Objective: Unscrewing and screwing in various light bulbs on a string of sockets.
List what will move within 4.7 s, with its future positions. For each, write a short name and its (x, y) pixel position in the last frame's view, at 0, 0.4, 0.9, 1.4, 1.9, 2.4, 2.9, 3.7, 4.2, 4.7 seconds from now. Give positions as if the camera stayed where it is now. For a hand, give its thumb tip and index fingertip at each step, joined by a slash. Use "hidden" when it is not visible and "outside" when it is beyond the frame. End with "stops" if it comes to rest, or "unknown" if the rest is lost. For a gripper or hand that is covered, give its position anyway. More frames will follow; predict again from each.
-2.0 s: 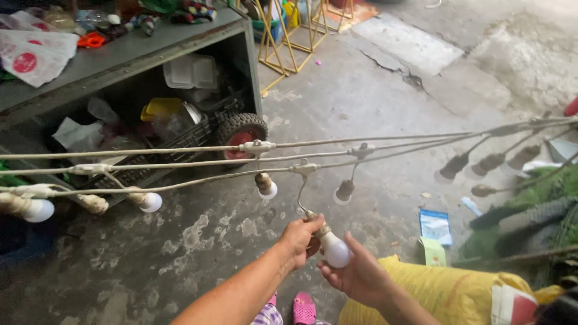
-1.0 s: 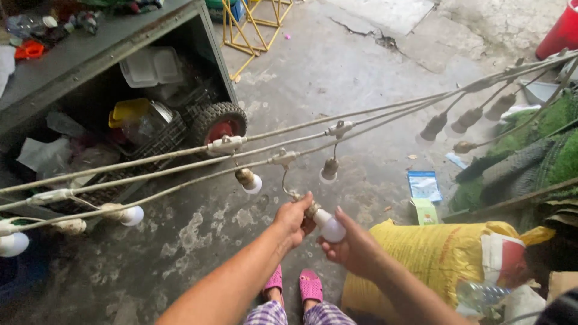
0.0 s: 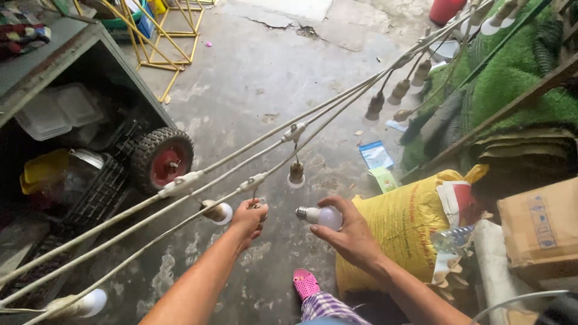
small white light bulb: (322, 217) (262, 247) (165, 306) outside outside outside hidden hidden hidden hidden
dirty beige bulb socket: (257, 209) (244, 215) (244, 215) (244, 215) hidden hidden hidden hidden hidden hidden
left hand: (266, 207)/(260, 201) (222, 238)/(224, 235) outside/(118, 324) outside outside outside unknown
right hand: (313, 228)/(320, 204) (250, 259)/(263, 233) (151, 324)/(171, 289) outside outside outside unknown

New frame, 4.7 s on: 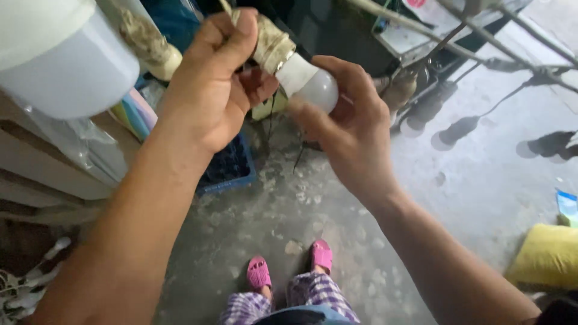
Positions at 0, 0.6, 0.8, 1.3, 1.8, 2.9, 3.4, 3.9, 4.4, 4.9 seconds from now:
small white light bulb: (308, 84) (298, 110) (299, 115) (301, 120) (331, 129) (325, 129) (320, 131) (307, 128) (307, 132) (248, 125)
dirty beige bulb socket: (270, 45) (259, 72) (266, 79) (258, 82) (293, 91) (288, 89) (286, 93) (275, 95) (280, 99) (231, 71)
left hand: (238, 27)/(247, 33) (246, 44)/(254, 53) (249, 50)/(255, 52) (251, 43)/(250, 61) (280, 69)/(287, 45) (281, 68)/(285, 49) (280, 72)/(284, 50) (273, 75)/(275, 50) (275, 81)/(281, 54) (254, 87)/(243, 59)
right hand: (295, 108)/(314, 64) (286, 125)/(313, 84) (316, 105)/(314, 98) (279, 134)/(308, 93) (352, 91)/(310, 124) (368, 92)/(315, 125) (350, 101)/(310, 128) (346, 100)/(302, 126) (337, 104)/(293, 140) (354, 163)/(333, 170)

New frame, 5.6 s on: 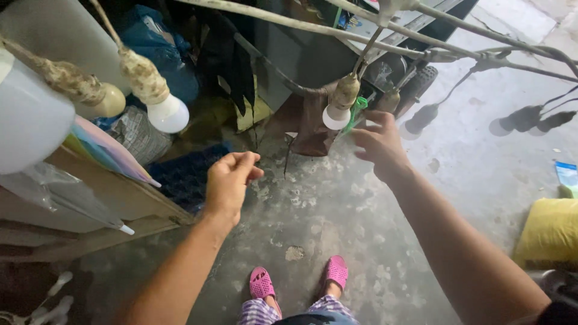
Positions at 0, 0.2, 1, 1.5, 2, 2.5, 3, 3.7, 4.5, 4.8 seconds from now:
small white light bulb: (336, 117) (336, 117) (391, 152) (343, 161) (352, 166) (350, 154) (385, 152) (517, 209) outside outside
dirty beige bulb socket: (345, 92) (345, 92) (342, 117) (311, 132) (311, 130) (308, 125) (304, 125) (259, 100) hidden hidden
left hand: (251, 154)/(256, 156) (275, 160)/(271, 155) (342, 113)/(346, 114) (315, 121)/(321, 120) (309, 116)/(316, 111) (306, 112)/(314, 109) (300, 110)/(301, 111) (303, 165)/(305, 171) (483, 170)/(461, 140) (477, 144)/(463, 131)
right hand: (351, 132)/(368, 115) (369, 128)/(385, 116) (371, 136)/(339, 143) (327, 152)/(323, 144) (353, 152)/(329, 153) (351, 144)/(319, 152) (333, 167)/(357, 137) (455, 213)/(459, 198) outside outside

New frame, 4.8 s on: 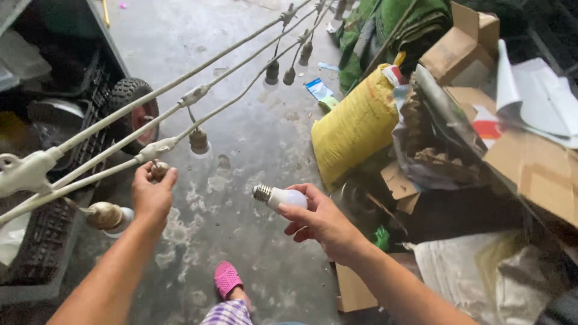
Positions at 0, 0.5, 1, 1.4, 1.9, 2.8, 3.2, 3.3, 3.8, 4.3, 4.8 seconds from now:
small white light bulb: (284, 200) (289, 157) (289, 157) (278, 161) (261, 166) (262, 169) (264, 178) (262, 179) (243, 165) (222, 168) (179, 179)
dirty beige bulb socket: (159, 170) (233, 176) (231, 172) (238, 172) (229, 171) (231, 171) (235, 177) (234, 177) (224, 157) (210, 158) (171, 172)
left hand: (175, 170)/(157, 163) (212, 174)/(227, 176) (208, 173)/(226, 173) (216, 172)/(233, 172) (210, 171)/(225, 172) (210, 169)/(224, 171) (218, 174)/(227, 178) (217, 179)/(224, 181) (128, 282)/(124, 280) outside outside
right hand: (283, 208)/(285, 196) (274, 193)/(275, 163) (275, 189)/(270, 154) (268, 188)/(259, 154) (264, 169)/(261, 163) (258, 169)/(254, 167) (251, 186)/(248, 183) (248, 187)/(245, 186) (235, 179)/(230, 164) (220, 175)/(221, 162) (209, 225)/(210, 222)

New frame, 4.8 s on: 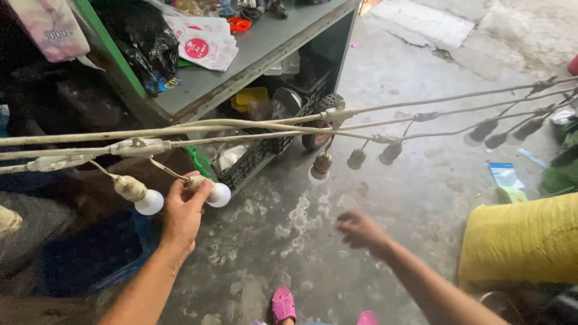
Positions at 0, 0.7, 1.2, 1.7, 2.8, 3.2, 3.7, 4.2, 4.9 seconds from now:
small white light bulb: (218, 194) (237, 242) (243, 231) (256, 228) (353, 237) (443, 269) (567, 271) outside outside
dirty beige bulb socket: (496, 141) (496, 141) (496, 141) (496, 141) (496, 141) (496, 141) (496, 141) (466, 161) (549, 172)
dirty beige bulb socket: (196, 183) (212, 221) (227, 212) (232, 211) (163, 192) (144, 191) hidden hidden hidden
left hand: (208, 184)/(202, 177) (215, 210)/(239, 209) (222, 206)/(236, 205) (220, 204)/(237, 204) (175, 197)/(173, 201) (294, 209)/(291, 208) (447, 199)/(437, 198) (453, 172)/(435, 154) (498, 170)/(504, 183)
right hand: (337, 225)/(336, 224) (260, 209)/(238, 242) (248, 220)/(257, 211) (273, 215)/(260, 227) (338, 253)/(350, 225) (424, 277)/(439, 261) (537, 275)/(549, 269) (569, 243)/(568, 241) (558, 203)/(569, 199)

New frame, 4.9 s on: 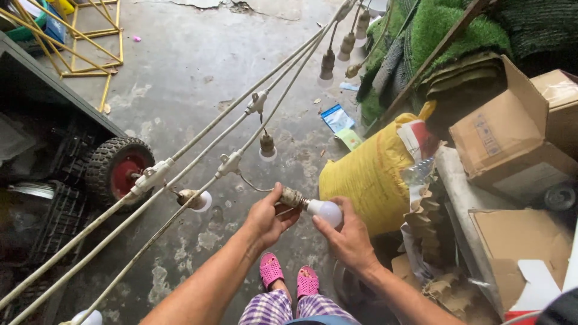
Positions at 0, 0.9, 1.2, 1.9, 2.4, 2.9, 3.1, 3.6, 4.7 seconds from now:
small white light bulb: (325, 212) (324, 188) (318, 195) (316, 198) (315, 200) (308, 211) (300, 224) (243, 223) hidden
dirty beige bulb socket: (290, 197) (292, 181) (288, 186) (285, 196) (286, 197) (282, 198) (273, 208) (236, 207) hidden
left hand: (277, 186)/(290, 194) (276, 164)/(293, 177) (274, 167)/(288, 182) (282, 183)/(287, 186) (281, 185)/(286, 190) (280, 190)/(284, 191) (276, 203)/(280, 198) (250, 214)/(244, 203) (311, 0)/(312, 8)
right hand: (316, 219)/(331, 202) (324, 207)/(323, 172) (316, 215)/(316, 180) (322, 187)/(315, 192) (318, 193)/(314, 200) (308, 194)/(304, 209) (298, 205)/(297, 221) (323, 200)/(321, 207) (416, 2)/(410, 12)

